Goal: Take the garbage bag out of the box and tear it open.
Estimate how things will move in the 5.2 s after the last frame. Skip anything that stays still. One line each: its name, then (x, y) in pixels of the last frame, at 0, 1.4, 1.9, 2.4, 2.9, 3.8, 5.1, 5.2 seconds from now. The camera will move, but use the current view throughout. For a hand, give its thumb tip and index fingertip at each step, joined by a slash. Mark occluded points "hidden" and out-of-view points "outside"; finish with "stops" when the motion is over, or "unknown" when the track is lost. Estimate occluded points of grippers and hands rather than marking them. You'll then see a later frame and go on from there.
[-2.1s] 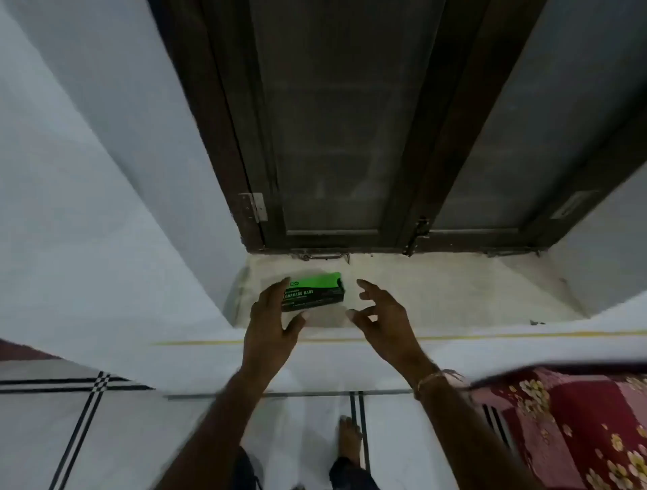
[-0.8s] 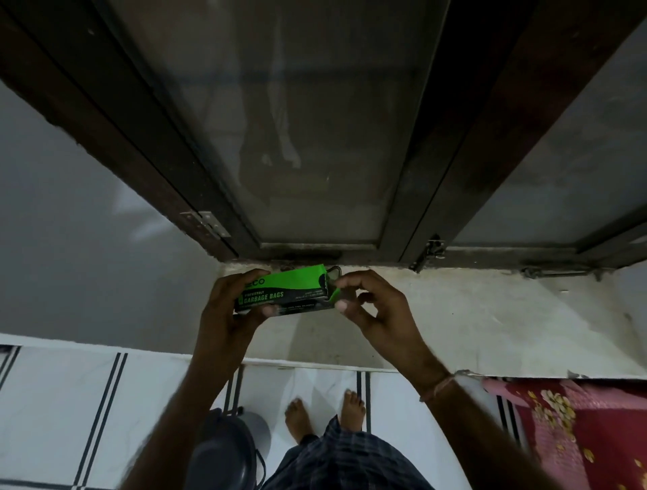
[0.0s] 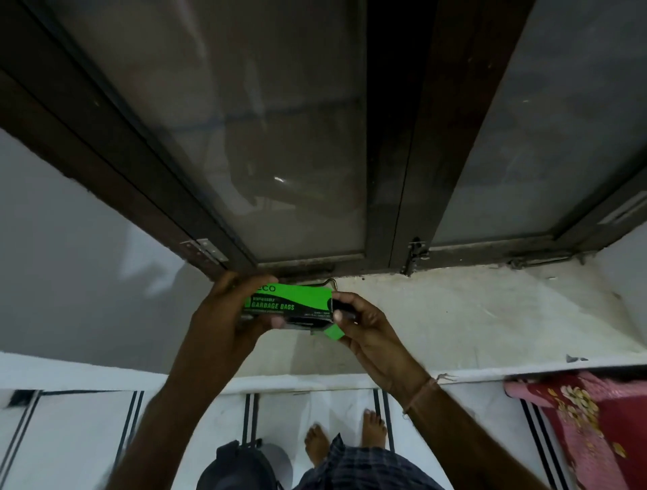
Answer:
green and black garbage bag box: (289, 305) (273, 316) stops
roll of black garbage bags: hidden (322, 331) (329, 347) (303, 333) (296, 342) (256, 349) (241, 362) (243, 361)
left hand: (282, 314)/(278, 282) (305, 312)/(317, 303) (313, 321)/(333, 311) (305, 315)/(320, 306) (284, 310)/(310, 305) (241, 314)/(278, 309) (236, 329)/(268, 329) (234, 329)/(269, 326)
right hand: (332, 311)/(327, 293) (336, 309)/(332, 326) (338, 306)/(325, 309) (345, 291)/(331, 289) (324, 300)/(322, 304) (275, 301)/(271, 319) (273, 330)/(276, 347) (284, 330)/(283, 337)

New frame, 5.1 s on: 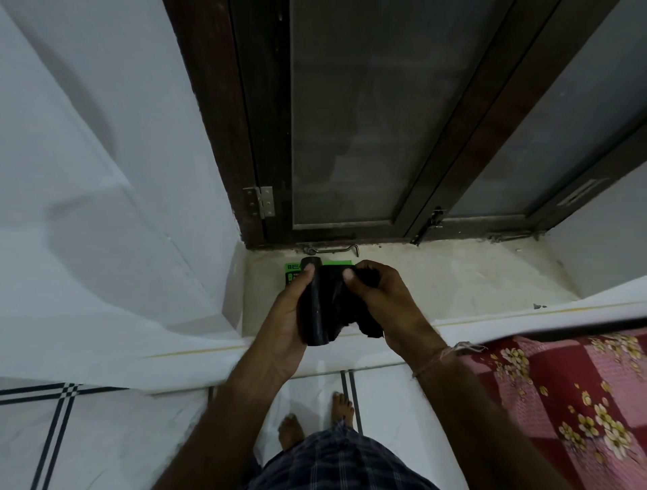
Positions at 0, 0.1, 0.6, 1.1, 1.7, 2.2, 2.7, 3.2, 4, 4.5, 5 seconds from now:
green and black garbage bag box: (315, 271) (315, 271) (315, 271) (315, 271) (315, 271) (315, 271) (315, 271) (315, 271) (329, 274) (323, 286) (337, 277)
roll of black garbage bags: (313, 301) (312, 302) (319, 308) (339, 299) (370, 301) (388, 300) (400, 296) (379, 295) (388, 272) (391, 272) (394, 271)
single black garbage bag: hidden hidden hidden hidden hidden (421, 292) (432, 295) (442, 299) (438, 319) (433, 312) (439, 304)
left hand: (315, 268)/(336, 272) (313, 268)/(334, 271) (319, 270)/(339, 275) (334, 262)/(350, 268) (359, 263)/(378, 265) (382, 260)/(393, 262) (381, 263)/(391, 263) (367, 255)/(376, 263) (346, 264)/(321, 252) (322, 303)/(312, 274) (343, 289)/(333, 260)
right hand: (345, 271)/(346, 286) (351, 273)/(348, 280) (354, 274)/(354, 289) (365, 265)/(361, 278) (388, 262)/(377, 261) (400, 265)/(390, 263) (413, 262)/(421, 262) (419, 263)/(427, 267) (409, 273)/(393, 269) (406, 271)/(398, 266) (403, 272)/(391, 261)

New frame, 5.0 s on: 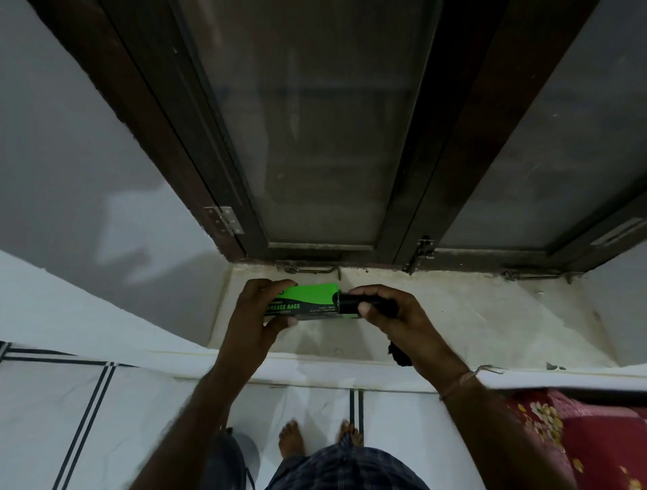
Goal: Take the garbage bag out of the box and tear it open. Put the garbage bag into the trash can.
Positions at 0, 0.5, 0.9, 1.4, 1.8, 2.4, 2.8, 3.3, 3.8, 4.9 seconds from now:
single black garbage bag: (399, 350) (390, 346) (381, 360) (387, 357) (387, 353) (354, 333) (328, 368) (208, 477) outside outside
left hand: (296, 316)/(292, 284) (302, 318)/(288, 286) (302, 329)/(291, 291) (304, 329)/(292, 293) (302, 325)/(296, 290) (289, 318)/(282, 284) (313, 346)/(317, 354) (177, 455)/(197, 443) outside outside
right hand: (364, 307)/(354, 293) (364, 301)/(362, 291) (354, 319)/(352, 305) (356, 312)/(357, 289) (358, 307)/(354, 284) (325, 309)/(330, 288) (322, 319)/(303, 325) (204, 436)/(207, 438) outside outside

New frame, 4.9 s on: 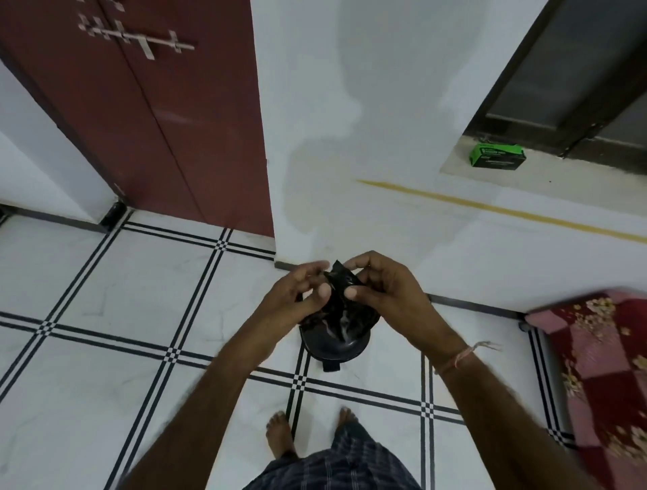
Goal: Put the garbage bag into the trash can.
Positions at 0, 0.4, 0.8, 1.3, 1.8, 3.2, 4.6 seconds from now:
single black garbage bag: (341, 303) (328, 325) (312, 335) (322, 321) (322, 309) (347, 282) (333, 296)
left hand: (333, 283)/(333, 265) (336, 289)/(345, 285) (343, 296)/(326, 297) (334, 297)/(315, 303) (283, 284)/(292, 286) (355, 287)/(347, 297) (282, 269)/(298, 277)
right hand: (346, 292)/(345, 274) (349, 276)/(348, 275) (339, 268)/(337, 292) (340, 275)/(334, 288) (384, 272)/(370, 275) (359, 268)/(350, 280) (376, 275)/(362, 270)

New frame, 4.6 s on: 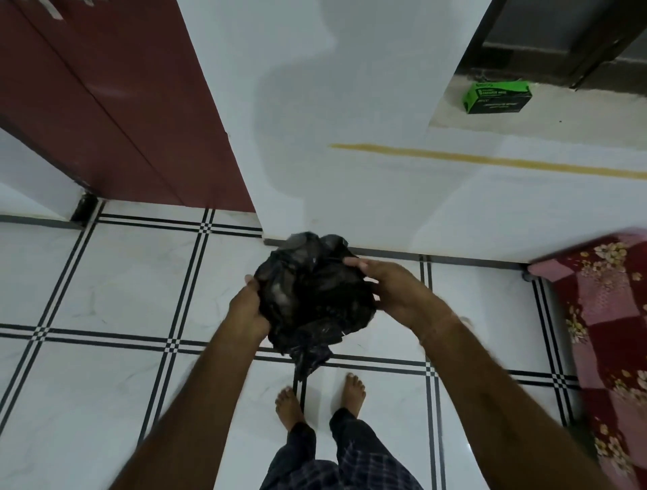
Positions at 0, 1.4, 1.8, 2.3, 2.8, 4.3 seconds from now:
single black garbage bag: (313, 295) (335, 309) (342, 291) (329, 304) (330, 305) (331, 310)
left hand: (252, 270)/(273, 274) (287, 299)/(306, 305) (317, 284)/(326, 288) (285, 298)/(291, 302) (294, 294)/(303, 293) (315, 300)/(322, 291)
right hand: (359, 268)/(343, 263) (372, 293)/(369, 280) (356, 285)/(355, 277) (371, 285)/(365, 286) (360, 295)/(359, 287) (346, 288)/(347, 274)

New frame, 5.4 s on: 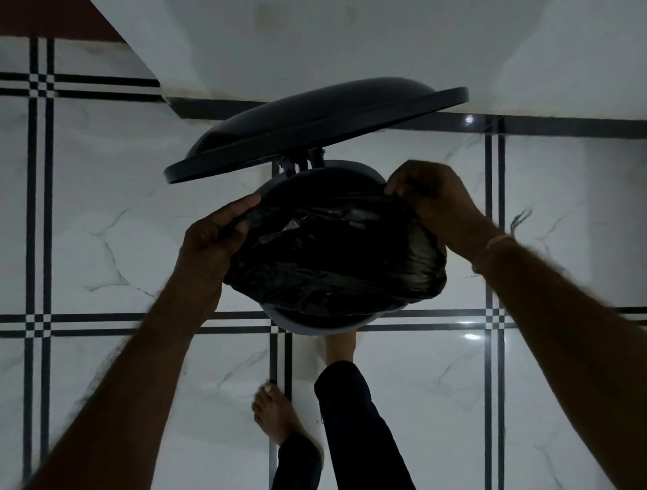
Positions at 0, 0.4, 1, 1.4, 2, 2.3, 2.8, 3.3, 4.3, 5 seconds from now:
single black garbage bag: (336, 255) (336, 238) (327, 223) (328, 226) (326, 235) (326, 243) stops
left hand: (247, 226)/(254, 198) (230, 227)/(258, 221) (246, 220)/(264, 198) (246, 231)/(260, 213) (241, 281)/(255, 281) (245, 294)/(262, 297) (260, 312)/(272, 309) (272, 311)/(275, 314) (253, 292)/(259, 296) (255, 286)/(270, 285)
right hand: (404, 188)/(389, 192) (395, 191)/(386, 167) (381, 169)/(372, 193) (393, 185)/(380, 199) (415, 250)/(411, 254) (435, 249)/(420, 264) (413, 295)/(398, 300) (392, 320)/(371, 319) (421, 260)/(399, 267) (431, 247)/(431, 250)

